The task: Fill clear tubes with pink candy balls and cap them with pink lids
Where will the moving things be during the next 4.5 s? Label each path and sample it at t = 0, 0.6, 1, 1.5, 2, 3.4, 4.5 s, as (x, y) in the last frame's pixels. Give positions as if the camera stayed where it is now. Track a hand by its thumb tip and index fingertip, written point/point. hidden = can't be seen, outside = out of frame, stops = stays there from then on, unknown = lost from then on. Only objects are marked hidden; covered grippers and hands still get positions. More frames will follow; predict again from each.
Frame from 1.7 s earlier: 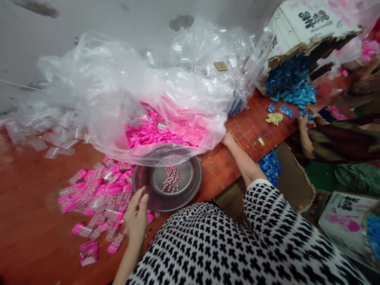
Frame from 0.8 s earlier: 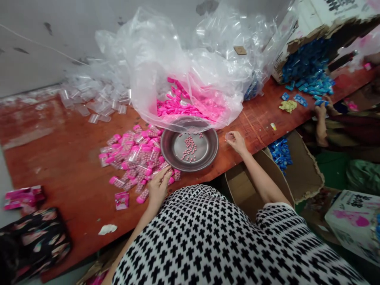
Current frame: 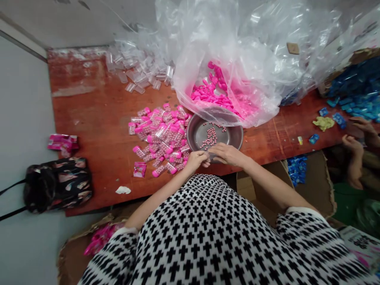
clear plastic tube: (210, 156) (213, 133) (200, 145) (208, 143) (214, 141) (198, 130) (211, 136)
left hand: (211, 155)/(210, 157) (197, 152)/(193, 149) (199, 152)/(193, 149) (198, 147)/(194, 139) (212, 143)/(213, 138) (198, 130)/(198, 129) (213, 137)/(214, 134)
right hand: (214, 159)/(208, 153) (216, 135)/(213, 135) (203, 148)/(198, 147) (207, 147)/(204, 140) (216, 146)/(211, 137) (203, 86)/(203, 88) (217, 138)/(211, 132)

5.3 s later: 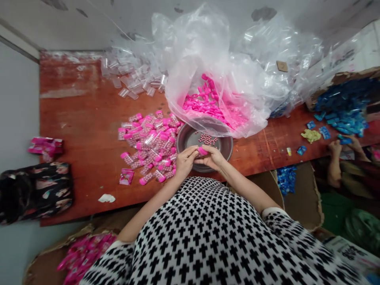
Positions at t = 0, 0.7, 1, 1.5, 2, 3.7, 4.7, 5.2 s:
plastic bag of pink lids: (211, 89) (215, 88) (218, 86) (219, 88) (215, 91) stops
clear plastic tube: hidden hidden hidden (229, 140) (244, 147) (197, 132) (193, 151) (193, 154)
left hand: (198, 152)/(200, 149) (222, 138)/(225, 131) (239, 123)/(243, 115) (236, 112)/(238, 111) (232, 142)/(233, 135) (184, 157)/(185, 154) (190, 155)/(195, 148) (188, 157)/(192, 153)
right hand: (200, 146)/(197, 149) (245, 122)/(244, 124) (247, 106)/(246, 107) (228, 145)/(223, 141) (239, 150)/(242, 141) (192, 128)/(193, 125) (194, 156)/(194, 150) (199, 159)/(200, 160)

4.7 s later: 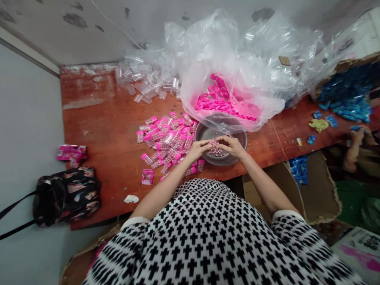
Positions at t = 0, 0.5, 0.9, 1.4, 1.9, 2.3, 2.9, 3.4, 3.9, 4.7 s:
clear plastic tube: (214, 144) (212, 148) (183, 140) (178, 133) (190, 131) (203, 126) (214, 140) (215, 142) (217, 152) hidden
pink lid: hidden hidden hidden hidden (216, 93) (222, 96) (217, 137) (218, 136) (220, 149) hidden
left hand: (213, 147)/(214, 142) (209, 150)/(212, 147) (181, 141)/(184, 139) (175, 133)/(177, 133) (188, 131)/(190, 130) (204, 127)/(204, 125) (214, 141)/(216, 137) (215, 141)/(215, 135) (216, 151)/(218, 147) (174, 134)/(167, 130)
right hand: (217, 147)/(214, 143) (218, 152)/(219, 153) (175, 109)/(177, 110) (200, 92)/(199, 94) (216, 93)/(219, 95) (222, 96)/(225, 98) (220, 141)/(216, 138) (229, 144)/(223, 134) (219, 147)/(217, 148) (251, 117)/(247, 118)

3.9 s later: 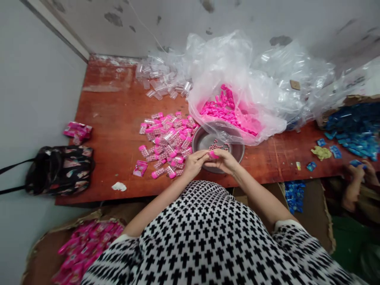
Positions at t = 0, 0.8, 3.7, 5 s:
clear plastic tube: hidden hidden (246, 156) (224, 156)
left hand: (209, 156)/(212, 152) (173, 132)/(169, 127) (229, 133)/(229, 124) (221, 161)/(223, 155)
right hand: (213, 152)/(211, 153) (251, 130)/(247, 130) (247, 155)/(249, 148) (221, 160)/(223, 152)

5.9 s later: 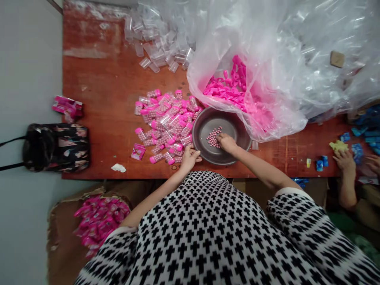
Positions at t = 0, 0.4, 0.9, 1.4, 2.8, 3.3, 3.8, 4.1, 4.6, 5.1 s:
clear plastic tube: (217, 139) (202, 140) (208, 146) (216, 148) (212, 145) (206, 141) (221, 129) (219, 137) (216, 144) (213, 151)
pink lid: hidden hidden hidden hidden hidden (234, 77) (229, 114) (224, 132) (221, 140) (218, 147)
left hand: (200, 151)/(195, 147) (201, 151)/(197, 147) (203, 146)/(204, 138) (214, 150)/(215, 143) (213, 147)/(211, 143) (206, 141)/(206, 138) (221, 129)/(220, 123) (221, 142)/(222, 135) (219, 149)/(223, 144) (213, 151)/(216, 145)
right hand: (220, 141)/(217, 139) (206, 144)/(201, 139) (209, 149)/(208, 138) (218, 152)/(219, 148) (239, 83)/(235, 84) (234, 78)/(235, 78) (233, 120)/(233, 119) (227, 142)/(226, 130) (222, 151)/(222, 147) (220, 154)/(214, 141)

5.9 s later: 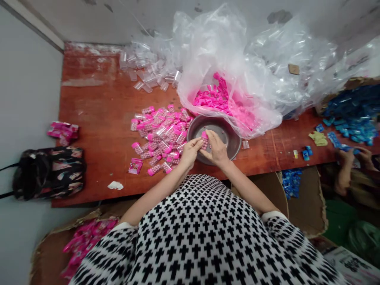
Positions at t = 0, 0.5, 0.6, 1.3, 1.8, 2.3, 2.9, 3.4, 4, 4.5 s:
clear plastic tube: (203, 142) (165, 126) hidden hidden hidden hidden hidden hidden hidden hidden
clear plastic tube: (245, 144) (245, 144) (244, 143) (251, 147) (225, 143) (211, 154) (211, 147) (210, 141) (212, 147) (210, 140)
left hand: (205, 141)/(205, 139) (170, 129)/(164, 123) (180, 133)/(175, 127) (203, 158)/(199, 153) (202, 161)/(198, 154) (204, 159)/(201, 152) (201, 152)/(195, 143) (212, 144)/(211, 139) (211, 149)/(213, 146) (208, 141)/(210, 138)
right hand: (199, 149)/(204, 129) (249, 146)/(246, 140) (247, 145)/(242, 140) (250, 150)/(251, 144) (228, 144)/(226, 143) (214, 156)/(211, 154) (212, 153)/(209, 143) (217, 145)/(214, 136) (216, 152)/(213, 149) (213, 145)/(211, 143)

